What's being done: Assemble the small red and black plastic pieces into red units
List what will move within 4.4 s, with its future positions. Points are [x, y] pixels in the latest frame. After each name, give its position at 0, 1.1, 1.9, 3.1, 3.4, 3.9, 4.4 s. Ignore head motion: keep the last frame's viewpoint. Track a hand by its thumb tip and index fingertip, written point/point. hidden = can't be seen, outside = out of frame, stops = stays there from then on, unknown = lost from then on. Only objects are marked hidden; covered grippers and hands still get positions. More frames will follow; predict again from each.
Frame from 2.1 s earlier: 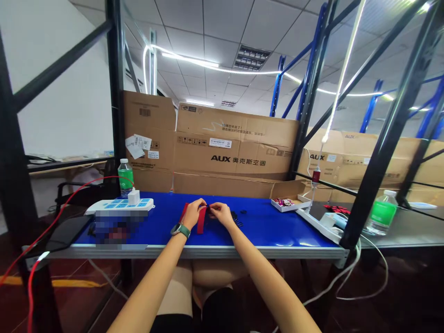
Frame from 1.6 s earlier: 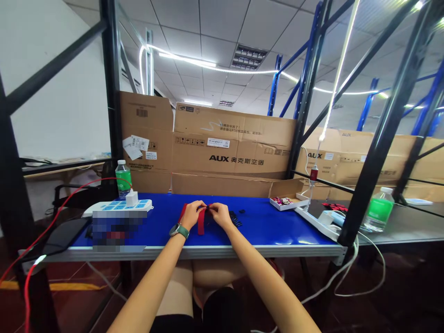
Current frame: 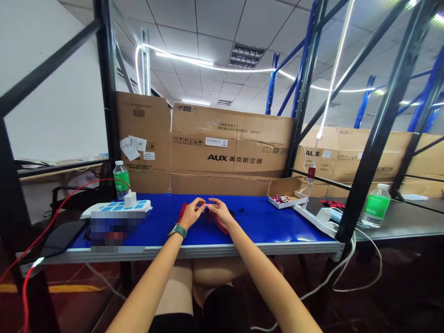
red webbing strap: [216, 219] [212, 215] [213, 222] [194, 221] [207, 208] stops
black plastic buckle: [206, 205] [204, 209] [205, 218] hidden hidden hidden hidden
black plastic buckle: hidden hidden hidden [215, 195] [214, 205] [211, 207] [210, 209]
left hand: [206, 206]/[206, 204] [201, 212]/[208, 209] [210, 218]/[209, 220] [215, 223]/[216, 221] [208, 210]/[209, 209] [207, 211]/[210, 207] [211, 214]/[209, 210]
right hand: [208, 207]/[209, 200] [233, 204]/[227, 201] [232, 210]/[232, 210] [218, 197]/[219, 196] [215, 203]/[216, 203] [210, 210]/[212, 208] [211, 210]/[212, 211]

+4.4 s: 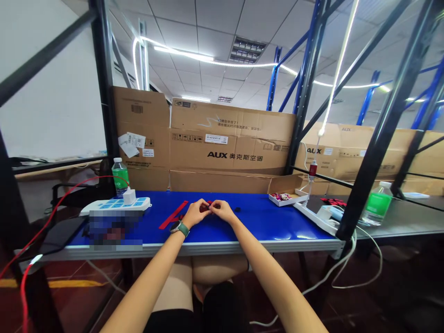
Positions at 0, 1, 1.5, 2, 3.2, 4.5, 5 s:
left hand: [211, 211]/[209, 207] [205, 205]/[207, 206] [203, 204]/[204, 208] [205, 207]/[205, 211] [205, 207]/[207, 211] [212, 209]/[210, 214] [208, 205]/[206, 203]
right hand: [211, 207]/[212, 209] [217, 200]/[214, 198] [210, 206]/[206, 205] [210, 208]/[209, 210] [210, 207]/[210, 210] [213, 204]/[211, 201] [209, 205]/[208, 204]

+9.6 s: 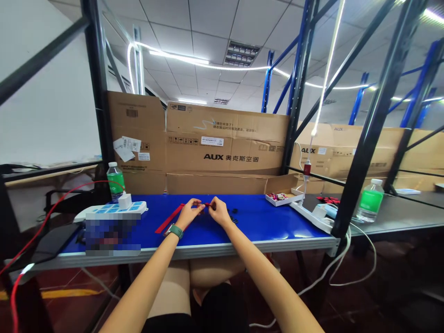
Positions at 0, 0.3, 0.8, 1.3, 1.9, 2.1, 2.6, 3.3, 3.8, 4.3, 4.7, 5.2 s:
left hand: [204, 207]/[202, 203] [203, 208]/[202, 205] [198, 207]/[199, 203] [196, 206]/[199, 202] [195, 210]/[198, 207] [195, 213]/[198, 212] [192, 214]/[197, 211] [193, 214]/[197, 211] [193, 214]/[197, 211] [195, 213]/[197, 212] [192, 213]/[190, 214] [191, 213]/[186, 212]
right hand: [211, 208]/[211, 207] [209, 208]/[210, 205] [205, 205]/[204, 208] [204, 205]/[204, 207] [208, 210]/[208, 205] [211, 210]/[209, 207] [209, 213]/[204, 208] [208, 211]/[208, 212] [210, 213]/[207, 212] [223, 206]/[221, 202] [236, 207]/[235, 205] [224, 201]/[222, 200]

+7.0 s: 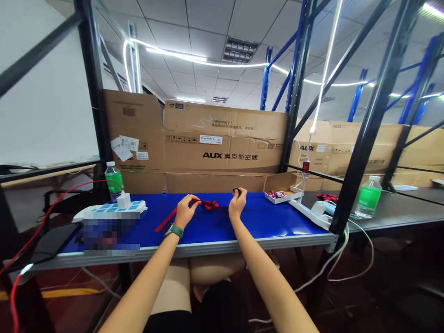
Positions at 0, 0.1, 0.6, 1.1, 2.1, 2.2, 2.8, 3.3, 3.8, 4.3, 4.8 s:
red webbing strap: [201, 203] [212, 212] [203, 204] [204, 204] [206, 204] [206, 204] [206, 204] [204, 204] [205, 206] [207, 206] [209, 207]
black plastic buckle: [236, 191] [227, 191] [204, 200] [203, 203] [204, 202] [204, 202] [205, 203] [204, 204] [203, 204] [203, 203] [207, 205]
right hand: [237, 191]/[235, 189] [229, 192]/[227, 190] [206, 205]/[202, 199] [208, 202]/[207, 204] [208, 204]/[209, 207] [207, 205]/[209, 208] [207, 206]/[208, 207] [206, 206]/[206, 208] [204, 206]/[205, 206] [205, 204]/[203, 203] [211, 198]/[214, 195]

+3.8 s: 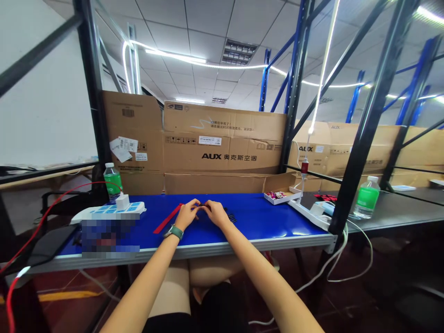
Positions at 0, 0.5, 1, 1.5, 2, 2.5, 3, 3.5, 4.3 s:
red webbing strap: [204, 207] [206, 207] [208, 208] [206, 220] [197, 221] [198, 221] [198, 221] [197, 220] [207, 218]
right hand: [203, 207]/[204, 207] [204, 205]/[202, 204] [210, 198]/[213, 196] [205, 205]/[204, 204] [204, 207]/[203, 206] [204, 207]/[203, 208] [205, 206]/[204, 206] stops

